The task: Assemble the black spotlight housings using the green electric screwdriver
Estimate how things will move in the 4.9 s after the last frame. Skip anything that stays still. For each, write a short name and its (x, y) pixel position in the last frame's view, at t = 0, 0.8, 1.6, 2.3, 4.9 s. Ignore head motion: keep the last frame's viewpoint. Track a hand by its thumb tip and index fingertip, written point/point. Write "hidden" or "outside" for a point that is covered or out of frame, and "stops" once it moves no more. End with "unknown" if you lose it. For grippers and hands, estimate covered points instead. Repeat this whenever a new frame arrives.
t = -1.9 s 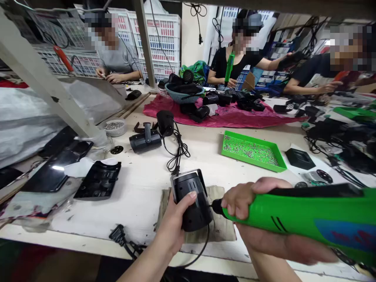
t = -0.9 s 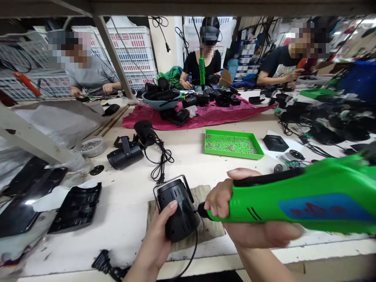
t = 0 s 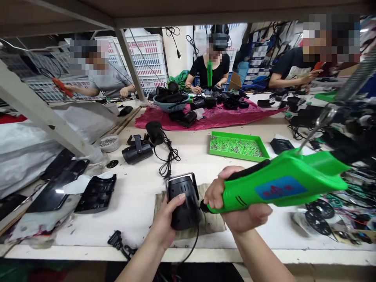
green electric screwdriver: (271, 186) (234, 161) (245, 161) (261, 194) hidden
black spotlight body with power cord: (183, 204) (177, 208) (176, 209) (179, 207) (182, 205)
black housing half with metal bracket: (187, 201) (180, 204) (180, 204) (182, 202) (185, 200)
left hand: (184, 193)/(185, 191) (174, 198)/(178, 196) (172, 198)/(177, 196) (178, 196)/(172, 188) (183, 196)/(178, 188)
right hand: (279, 215)/(225, 178) (220, 173)/(217, 167) (274, 173)/(217, 160) (292, 217)/(239, 168) unknown

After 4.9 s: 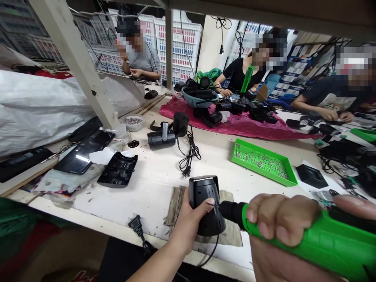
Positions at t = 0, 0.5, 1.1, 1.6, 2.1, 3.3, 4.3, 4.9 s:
green electric screwdriver: hidden hidden (296, 167) (309, 194) (342, 202) outside (319, 195) (284, 193)
black spotlight body with power cord: (205, 207) (206, 207) (207, 208) (207, 211) (202, 209) (205, 209) (215, 214) (217, 222)
black housing half with metal bracket: (209, 203) (210, 203) (211, 206) (211, 208) (207, 207) (209, 208) (218, 211) (221, 220)
left hand: (210, 199)/(200, 187) (214, 199)/(203, 186) (211, 197)/(202, 185) (214, 204)/(206, 188) (205, 199)/(199, 191) (211, 201)/(198, 188) (224, 209)/(212, 191) (231, 222)/(220, 196)

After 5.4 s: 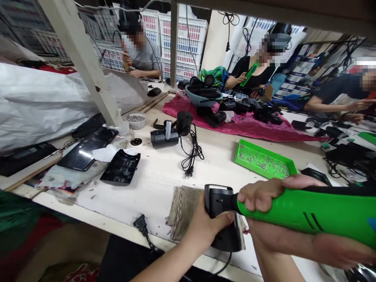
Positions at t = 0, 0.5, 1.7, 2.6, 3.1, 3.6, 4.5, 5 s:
green electric screwdriver: (314, 214) (366, 243) outside outside outside outside (271, 144) (271, 144)
black spotlight body with power cord: (222, 219) (219, 217) (204, 206) (201, 207) (204, 207) (203, 206) (208, 214) (202, 206)
black housing half with metal bracket: (225, 215) (222, 215) (208, 204) (206, 205) (209, 205) (208, 204) (213, 209) (223, 202)
left hand: (233, 217)/(220, 198) (229, 211)/(218, 196) (209, 198)/(198, 184) (205, 198)/(195, 184) (208, 199)/(197, 184) (209, 201)/(196, 183) (192, 186)/(208, 187) (185, 180)/(201, 184)
right hand: outside/(293, 187) outside outside/(303, 215) unknown

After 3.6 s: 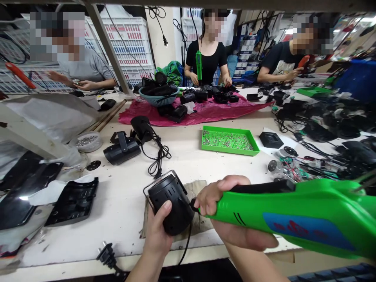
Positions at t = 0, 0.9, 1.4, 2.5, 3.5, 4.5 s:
green electric screwdriver: (282, 213) (200, 127) stops
black housing half with metal bracket: (174, 201) (162, 213) (167, 204) (213, 186) (236, 176) (234, 176)
left hand: (170, 199)/(162, 185) (149, 192)/(170, 186) (145, 188)/(166, 184) (145, 192)/(169, 190) (150, 192)/(172, 191) (152, 192)/(169, 190)
right hand: (267, 225)/(226, 186) (168, 217)/(181, 184) (181, 197)/(184, 187) (218, 186)/(227, 179) (252, 170)/(242, 177) (244, 176)/(245, 176)

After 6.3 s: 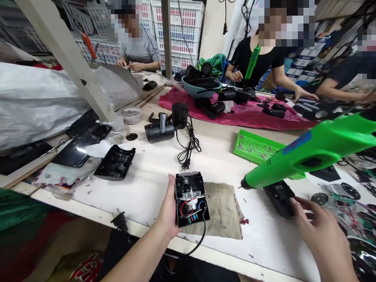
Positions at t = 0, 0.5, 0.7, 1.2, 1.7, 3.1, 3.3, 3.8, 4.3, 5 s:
black housing half with metal bracket: (282, 197) (275, 194) stops
left hand: (173, 174)/(198, 182) (173, 175)/(198, 184) (173, 175)/(197, 181) (171, 176)/(196, 180) (171, 175)/(198, 184) (175, 177)/(194, 175) (179, 176)/(194, 176) (181, 174)/(197, 175) (179, 173)/(197, 180) (181, 172)/(197, 177)
right hand: (289, 200)/(291, 203) (292, 202)/(298, 194) (258, 209)/(257, 199) (208, 225)/(208, 209) (208, 215)/(205, 204) (209, 217)/(206, 210) (216, 209)/(212, 202) (210, 195)/(205, 194) (214, 195)/(210, 192) (212, 198)/(206, 195)

